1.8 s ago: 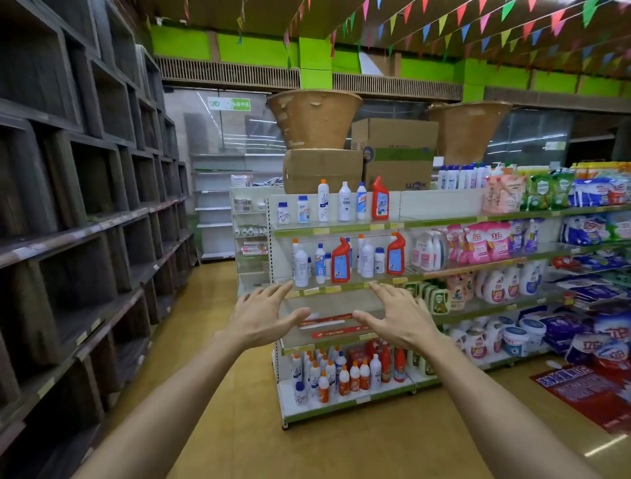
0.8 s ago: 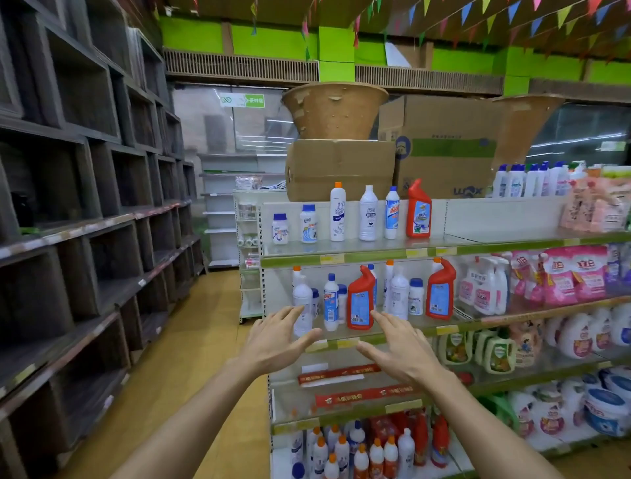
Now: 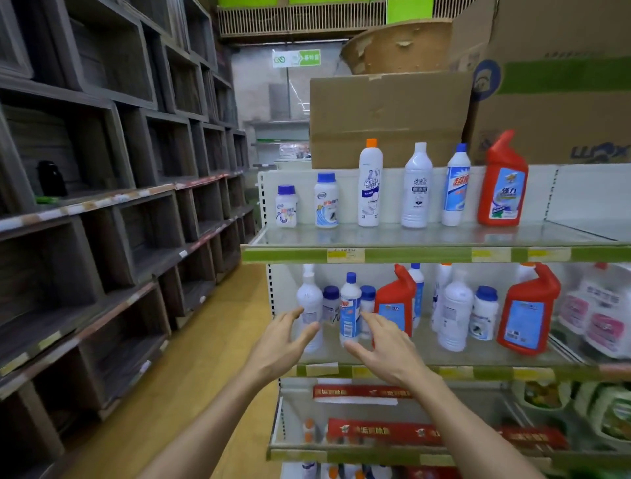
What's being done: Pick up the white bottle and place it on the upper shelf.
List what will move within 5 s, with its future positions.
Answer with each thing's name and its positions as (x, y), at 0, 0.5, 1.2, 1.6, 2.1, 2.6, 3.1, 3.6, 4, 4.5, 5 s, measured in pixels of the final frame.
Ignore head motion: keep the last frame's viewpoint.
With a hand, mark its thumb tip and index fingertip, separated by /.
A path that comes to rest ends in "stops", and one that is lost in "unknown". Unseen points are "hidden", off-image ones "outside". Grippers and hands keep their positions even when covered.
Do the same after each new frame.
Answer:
white ribbed bottle with white cap: (310, 311) (310, 311) (311, 316) (317, 295) (318, 252) (303, 231) (296, 199) (287, 190) (292, 183) (353, 185) (416, 186)
left hand: (318, 322)/(303, 304) (313, 308)/(291, 290) (318, 313)/(304, 294) (313, 292)/(298, 277) (299, 192)/(303, 204) (277, 165)/(283, 180) (269, 126)/(290, 146) (273, 136)/(282, 149) (283, 134)/(290, 140) (348, 138)/(351, 143) (420, 140)/(416, 139)
right hand: (345, 338)/(361, 305) (326, 330)/(339, 306) (317, 343)/(334, 314) (312, 339)/(333, 298) (324, 265)/(321, 264) (306, 251)/(306, 239) (288, 220)/(293, 213) (278, 206)/(276, 205) (282, 198)/(286, 193) (349, 199)/(352, 190) (412, 208)/(412, 196)

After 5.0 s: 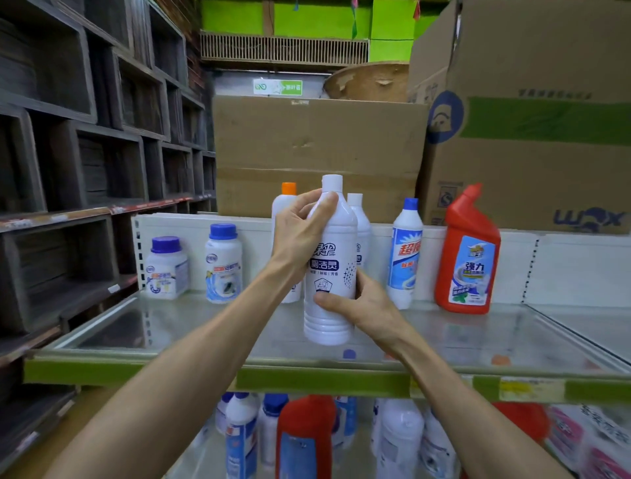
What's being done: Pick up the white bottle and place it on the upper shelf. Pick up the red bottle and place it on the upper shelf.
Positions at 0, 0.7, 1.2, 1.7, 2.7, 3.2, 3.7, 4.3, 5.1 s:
white ribbed bottle with white cap: (330, 265) (356, 267) stops
red angled-neck cleaner bottle: (304, 444) (304, 444) (304, 444) (304, 444) (302, 457) (294, 467) (298, 465) (312, 335) (400, 297)
left hand: (331, 197)/(330, 195) (346, 230)/(346, 227) (340, 233)/(337, 225) (284, 279)/(294, 280) (268, 453)/(275, 451) outside/(276, 446) outside/(271, 435) (309, 407)/(330, 355) (389, 310)/(385, 303)
right hand: (318, 301)/(327, 277) (344, 297)/(358, 272) (346, 296)/(364, 268) (364, 304)/(374, 304) (298, 420)/(308, 398) (279, 450)/(283, 437) (290, 423)/(299, 423) (258, 269)/(293, 244) (358, 209)/(411, 203)

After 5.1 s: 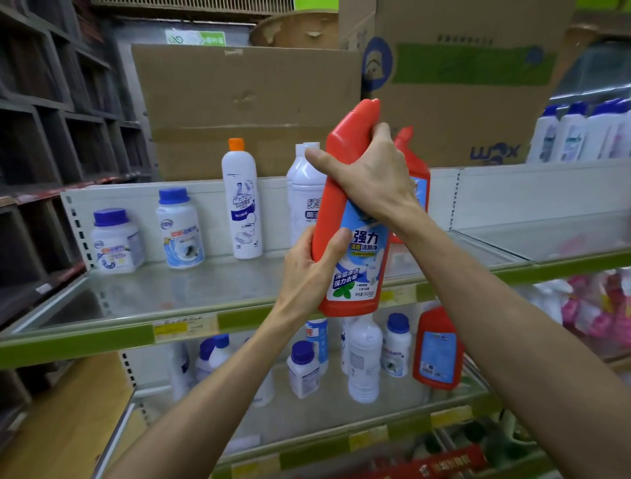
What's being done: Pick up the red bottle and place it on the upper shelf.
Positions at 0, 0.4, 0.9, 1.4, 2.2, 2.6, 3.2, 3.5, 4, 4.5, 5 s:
red angled-neck cleaner bottle: (353, 222) (407, 208) (424, 194) (417, 201) (409, 199) (415, 197) (414, 191) stops
red angled-neck cleaner bottle: (439, 348) (439, 348) (439, 348) (439, 348) (439, 348) (439, 348) (439, 348) (439, 348) (440, 342) (451, 348) (459, 356)
left hand: (346, 233)/(341, 231) (403, 211)/(406, 215) (432, 195)/(422, 198) (423, 205)/(400, 201) (420, 205)/(403, 198) (432, 214)/(428, 218) (452, 277)/(463, 288) (448, 304)/(454, 313) (447, 315)/(449, 316) (466, 299)/(450, 294) (465, 309)/(463, 314)
right hand: (310, 145)/(354, 140) (431, 135)/(418, 147) (463, 157)/(444, 158) (446, 176)/(438, 167) (434, 179)/(431, 168) (448, 180)/(447, 170) (521, 246)/(513, 251) (508, 328)/(509, 334) (449, 356)/(457, 331) (455, 360)/(456, 342) (459, 377)/(458, 341)

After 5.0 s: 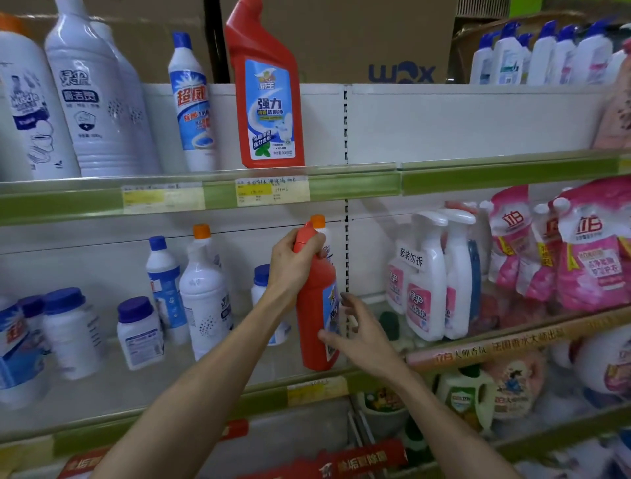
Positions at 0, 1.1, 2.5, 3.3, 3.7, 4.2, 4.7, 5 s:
red angled-neck cleaner bottle: (317, 304) (234, 161) (271, 52) (272, 99) (268, 86) (270, 78) stops
left hand: (321, 239)/(319, 247) outside (250, 80)/(241, 58) (254, 116)/(242, 100) (204, 97)/(211, 95) (194, 233)/(210, 246) (188, 271)/(184, 264) (222, 324)/(192, 299)
right hand: (316, 332)/(336, 293) (236, 144)/(251, 171) (268, 4)/(283, 58) (272, 70)/(281, 90) (280, 31)/(308, 52) (232, 2)/outside (206, 224)/(204, 227) (213, 276)/(214, 281)

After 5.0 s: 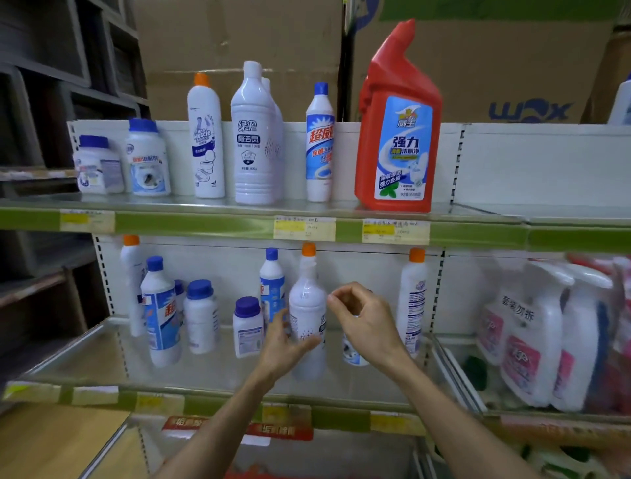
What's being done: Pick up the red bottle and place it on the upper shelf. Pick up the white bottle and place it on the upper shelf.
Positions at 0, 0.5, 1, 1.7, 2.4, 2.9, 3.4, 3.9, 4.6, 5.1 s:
white ribbed bottle with white cap: (308, 321) (317, 322) (328, 318) (290, 124) (289, 92) (249, 81) (231, 111) (231, 126) stops
left hand: (321, 338)/(296, 309) (331, 359)/(306, 317) (351, 363)/(318, 304) (300, 184)/(311, 192) (272, 96)/(300, 149) (271, 153)/(262, 138) (255, 167)/(244, 152) (250, 169)/(242, 158) (220, 149)/(206, 130) (210, 249)/(217, 256)
right hand: (328, 297)/(330, 303) (323, 303)/(340, 275) (313, 281)/(321, 283) (287, 12)/(288, 63) outside/(302, 23) outside/(243, 6) (220, 25)/(223, 44) (221, 43)/(232, 77) (218, 39)/(248, 43) (191, 75)/(194, 95)

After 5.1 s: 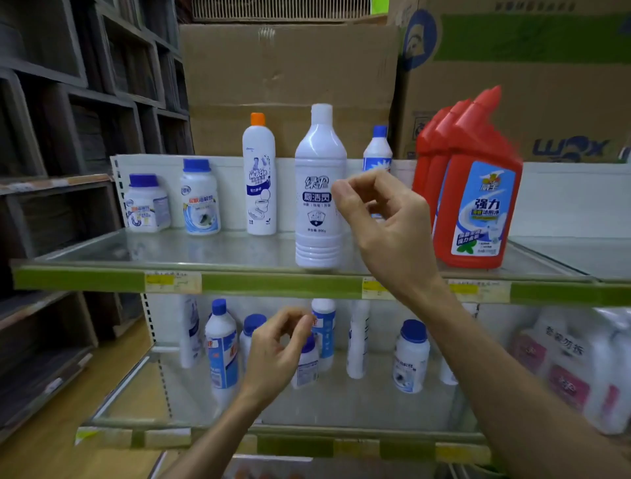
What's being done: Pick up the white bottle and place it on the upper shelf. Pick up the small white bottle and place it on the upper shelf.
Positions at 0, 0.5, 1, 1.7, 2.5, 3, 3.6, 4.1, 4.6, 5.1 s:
small white bottle with purple cap: (307, 361) (307, 361) (308, 363) (297, 374) (222, 205) (223, 202) (134, 202) (63, 188) (96, 205) (101, 200)
left hand: (310, 316)/(314, 321) (306, 342)/(296, 326) (309, 338)/(295, 327) (271, 326)/(288, 314) (220, 150)/(233, 149) (202, 146)/(230, 143) (145, 148)/(162, 149) (42, 142)/(69, 147) (33, 188)/(54, 196) (36, 197)/(53, 204)
right hand: (338, 183)/(338, 199) (325, 355)/(324, 365) (309, 388)/(328, 357) (311, 376)/(291, 361) (227, 227)/(244, 219) (268, 209)/(213, 235) (134, 225)/(162, 224) (81, 211)/(107, 199) (94, 224)/(116, 212) (102, 220)/(123, 210)

